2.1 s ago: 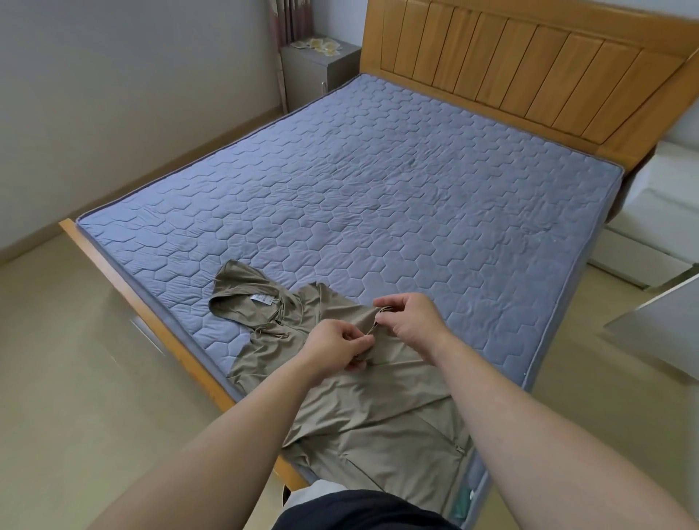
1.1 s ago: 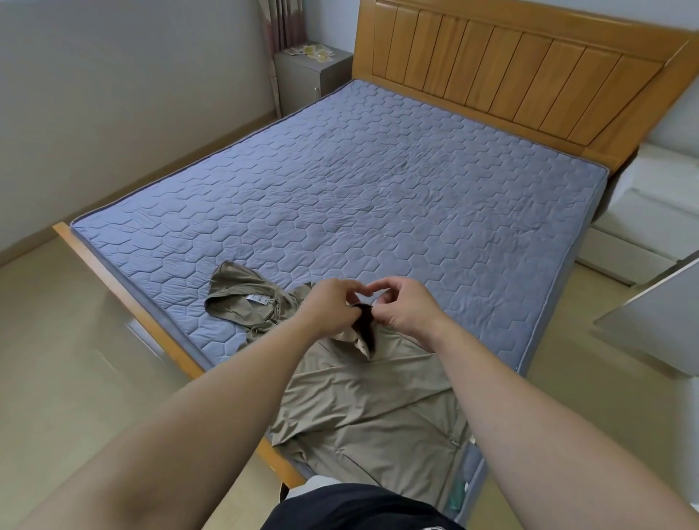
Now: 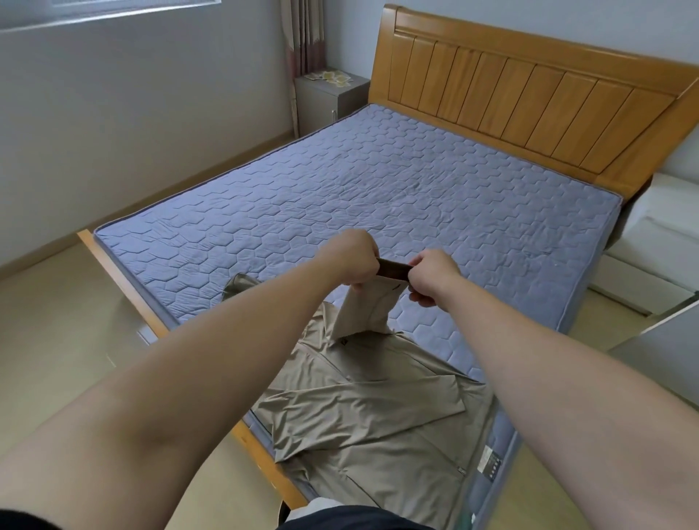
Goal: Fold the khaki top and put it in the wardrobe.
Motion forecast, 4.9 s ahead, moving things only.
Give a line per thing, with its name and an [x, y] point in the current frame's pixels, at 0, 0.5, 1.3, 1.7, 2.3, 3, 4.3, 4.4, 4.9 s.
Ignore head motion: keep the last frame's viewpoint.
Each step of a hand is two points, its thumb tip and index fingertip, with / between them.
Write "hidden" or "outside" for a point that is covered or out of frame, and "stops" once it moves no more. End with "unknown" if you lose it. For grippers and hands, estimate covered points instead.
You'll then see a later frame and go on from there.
khaki hooded top: [360, 410] [368, 381] [377, 376] [376, 371] [390, 333] [406, 351] [358, 416] stops
left hand: [358, 263]/[373, 271] [386, 246]/[383, 239] [390, 202]/[385, 212] [370, 193]/[374, 202] [425, 187]/[416, 193] [423, 218]/[440, 224] outside outside outside
right hand: [420, 276]/[405, 271] [418, 248]/[403, 256] [432, 215]/[423, 213] [426, 209]/[410, 210] [445, 195]/[444, 197] [462, 235]/[447, 235] [392, 528]/[383, 529] outside outside

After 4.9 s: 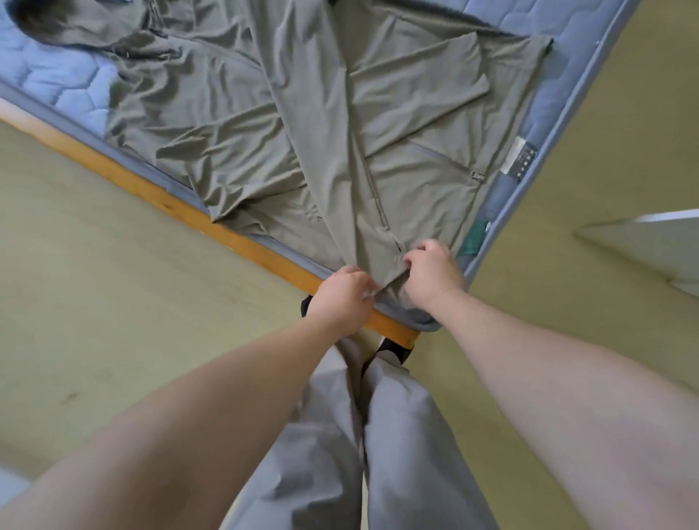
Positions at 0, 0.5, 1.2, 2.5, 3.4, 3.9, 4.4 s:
khaki hooded top: [317, 131] [311, 83] [298, 100] [283, 48] [219, 23] outside [299, 82]
left hand: [367, 294]/[373, 289] [255, 124]/[263, 131] outside outside outside [187, 0]/outside [192, 16]/outside
right hand: [416, 272]/[406, 259] [373, 184]/[368, 181] outside [165, 29]/[174, 1] [121, 14]/outside outside [253, 37]/[277, 8]

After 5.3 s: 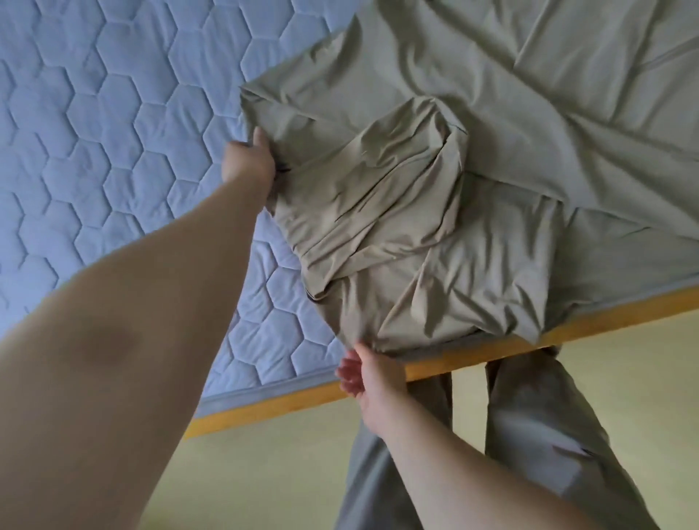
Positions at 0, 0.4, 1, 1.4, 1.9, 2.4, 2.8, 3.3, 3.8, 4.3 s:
khaki hooded top: [470, 175] [481, 169] outside outside outside outside outside outside [642, 61] [543, 109]
left hand: [259, 128]/[257, 151] [261, 122]/[260, 142] outside outside outside outside outside outside outside [420, 27]/[436, 9]
right hand: [349, 341]/[346, 356] [358, 342]/[361, 350] [583, 353]/[585, 353] outside outside outside outside outside [623, 276]/[616, 217] [554, 277]/[539, 220]

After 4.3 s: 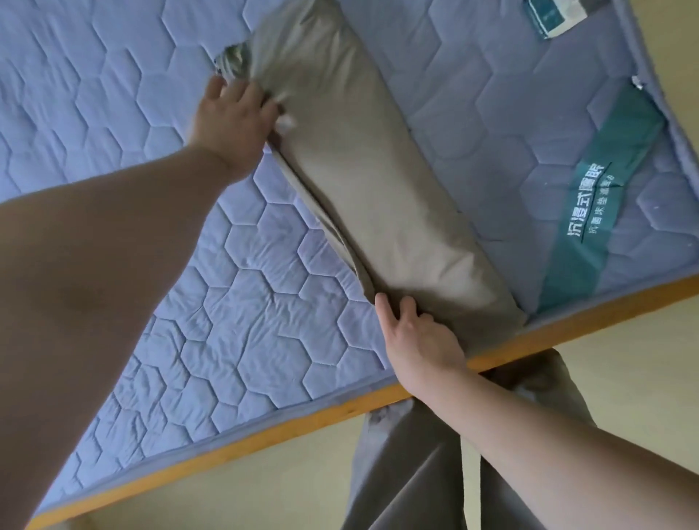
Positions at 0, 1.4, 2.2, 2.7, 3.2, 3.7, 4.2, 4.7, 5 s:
khaki hooded top: [366, 186] [358, 184] [355, 182] [356, 188] [387, 337] [363, 203] [361, 182] [353, 158] [350, 159]
left hand: [240, 134]/[255, 113] [371, 96]/[361, 49] [338, 195]/[307, 207] [316, 175]/[285, 187] [325, 440]/[251, 278] [322, 154]/[273, 164] [354, 234]/[340, 237] [340, 197]/[326, 204] [332, 183]/[342, 188]
right hand: [404, 336]/[384, 284] [373, 189]/[408, 151] [417, 213]/[441, 191] [374, 129]/[383, 136] [460, 379]/[468, 203] [367, 129]/[401, 92] [413, 198]/[430, 197] [401, 135]/[394, 141] [380, 150]/[375, 155]

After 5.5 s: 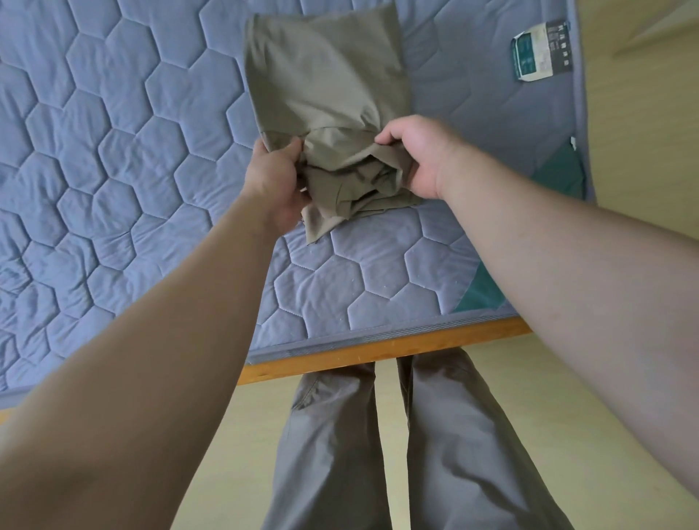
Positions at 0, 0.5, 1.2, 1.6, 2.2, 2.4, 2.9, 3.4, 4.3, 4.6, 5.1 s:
khaki hooded top: [331, 118] [337, 116] [343, 125] [378, 129] hidden hidden hidden hidden hidden hidden hidden
left hand: [302, 146]/[304, 136] [329, 178]/[333, 180] [348, 208]/[340, 205] [381, 180]/[365, 149] unknown
right hand: [378, 149]/[373, 143] [395, 177]/[383, 147] [374, 164]/[379, 173] [433, 132]/[379, 153] unknown

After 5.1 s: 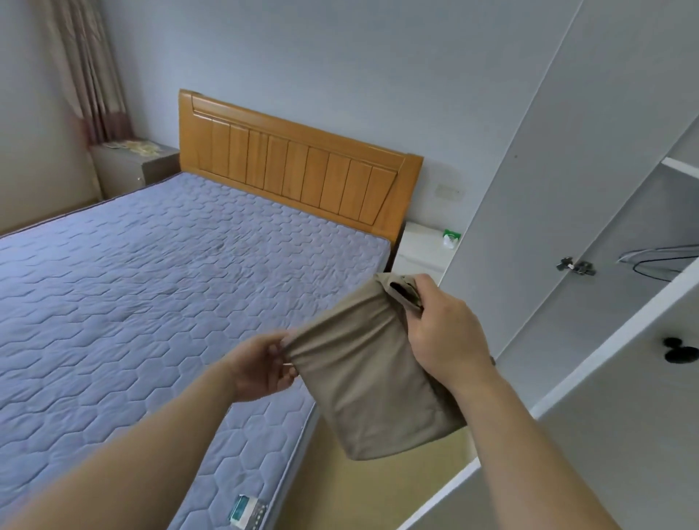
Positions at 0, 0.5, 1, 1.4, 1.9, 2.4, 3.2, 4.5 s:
khaki hooded top: [371, 369] [381, 270] [487, 239] [612, 196] outside outside outside outside
left hand: [307, 344]/[302, 350] [356, 275]/[375, 300] [464, 232]/[455, 243] [596, 194]/[586, 204] outside outside outside outside
right hand: [408, 300]/[407, 292] [401, 216]/[399, 217] [548, 228]/[541, 238] outside outside outside outside outside

